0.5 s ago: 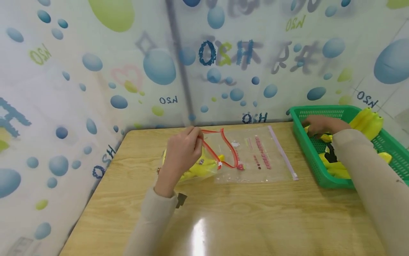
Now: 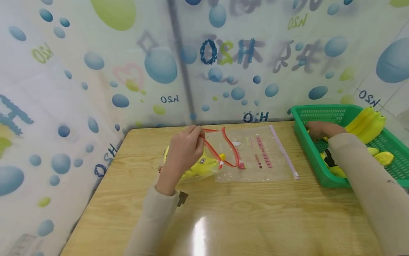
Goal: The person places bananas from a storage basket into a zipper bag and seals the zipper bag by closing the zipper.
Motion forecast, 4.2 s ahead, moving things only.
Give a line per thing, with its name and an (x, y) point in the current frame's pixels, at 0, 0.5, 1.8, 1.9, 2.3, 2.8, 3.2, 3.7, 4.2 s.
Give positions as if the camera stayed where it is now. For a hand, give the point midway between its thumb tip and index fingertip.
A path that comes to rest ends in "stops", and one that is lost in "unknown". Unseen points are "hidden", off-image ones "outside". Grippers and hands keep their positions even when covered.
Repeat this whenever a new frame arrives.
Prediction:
single yellow banana: (324, 127) (328, 127) (336, 121) (338, 119) (334, 96) (300, 98) (268, 120) (240, 145) (220, 149)

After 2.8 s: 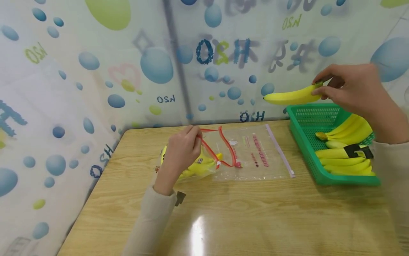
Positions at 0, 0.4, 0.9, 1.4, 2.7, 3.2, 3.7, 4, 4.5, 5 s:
clear cartoon-printed bag with red zipper: (199, 158) (199, 158) (199, 158) (198, 158) (198, 158) (199, 157) (198, 157) (197, 157) (189, 154) (189, 151)
single yellow banana: (294, 97) (263, 119) (236, 144) (217, 148) (204, 150) (203, 149) hidden hidden hidden hidden
left hand: (195, 139) (193, 138) (194, 137) (194, 137) (197, 137) (195, 137) (195, 137) (194, 136) (178, 129) (158, 121)
right hand: (312, 87) (285, 109) (252, 132) (226, 135) (208, 146) (209, 149) (212, 149) (213, 167) (206, 157) (199, 122)

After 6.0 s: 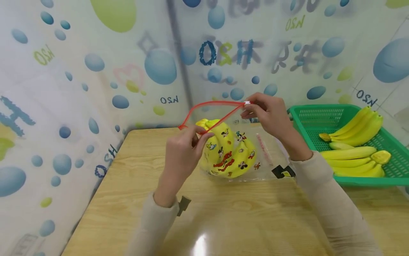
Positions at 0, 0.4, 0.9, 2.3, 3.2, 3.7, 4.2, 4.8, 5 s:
clear cartoon-printed bag with red zipper: (226, 147) (235, 148) (237, 147) (241, 149) stops
left hand: (205, 136) (221, 140) (223, 124) (261, 114) (259, 114) (253, 116) (250, 114) (253, 115) (255, 116)
right hand: (241, 106) (252, 113) (258, 114) (263, 116) (263, 114) (264, 114) (266, 113) (264, 111) (259, 113)

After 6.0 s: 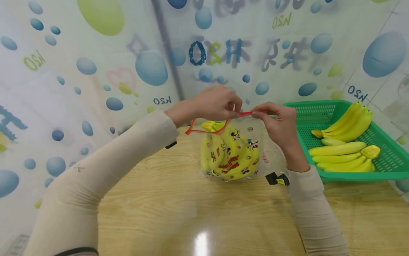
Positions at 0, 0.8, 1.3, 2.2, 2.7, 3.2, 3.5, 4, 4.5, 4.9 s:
left hand: (234, 116) (229, 117) (232, 119) (228, 119) (224, 118) (226, 118) (227, 118) (224, 116) (220, 116) (217, 118)
right hand: (250, 111) (255, 111) (238, 115) (244, 113) (242, 113) (229, 113) (231, 113) (245, 110) (253, 107) (251, 108)

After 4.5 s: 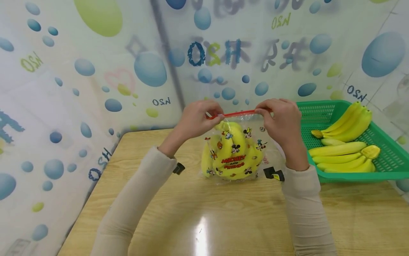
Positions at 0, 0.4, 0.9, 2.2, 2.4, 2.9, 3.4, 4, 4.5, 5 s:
left hand: (219, 117) (217, 119) (217, 120) (215, 121) (210, 121) (208, 123) stops
right hand: (253, 108) (251, 109) (230, 118) (221, 118) (217, 117) (219, 117) (216, 118) (213, 120) stops

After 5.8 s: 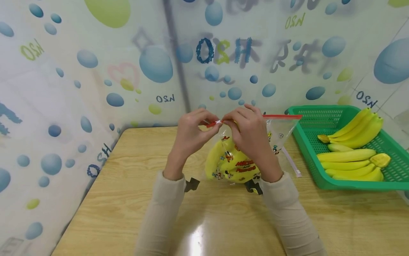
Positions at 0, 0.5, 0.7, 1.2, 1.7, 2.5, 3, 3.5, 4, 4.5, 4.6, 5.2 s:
left hand: (216, 124) (214, 125) (215, 124) (212, 125) (207, 122) (214, 150) (217, 158) (216, 159) (216, 157) (216, 158) (216, 158) (215, 161)
right hand: (220, 120) (223, 120) (222, 121) (222, 120) (245, 115) (247, 116) (244, 118) (281, 112) (271, 143) (260, 157) (258, 159) (254, 163)

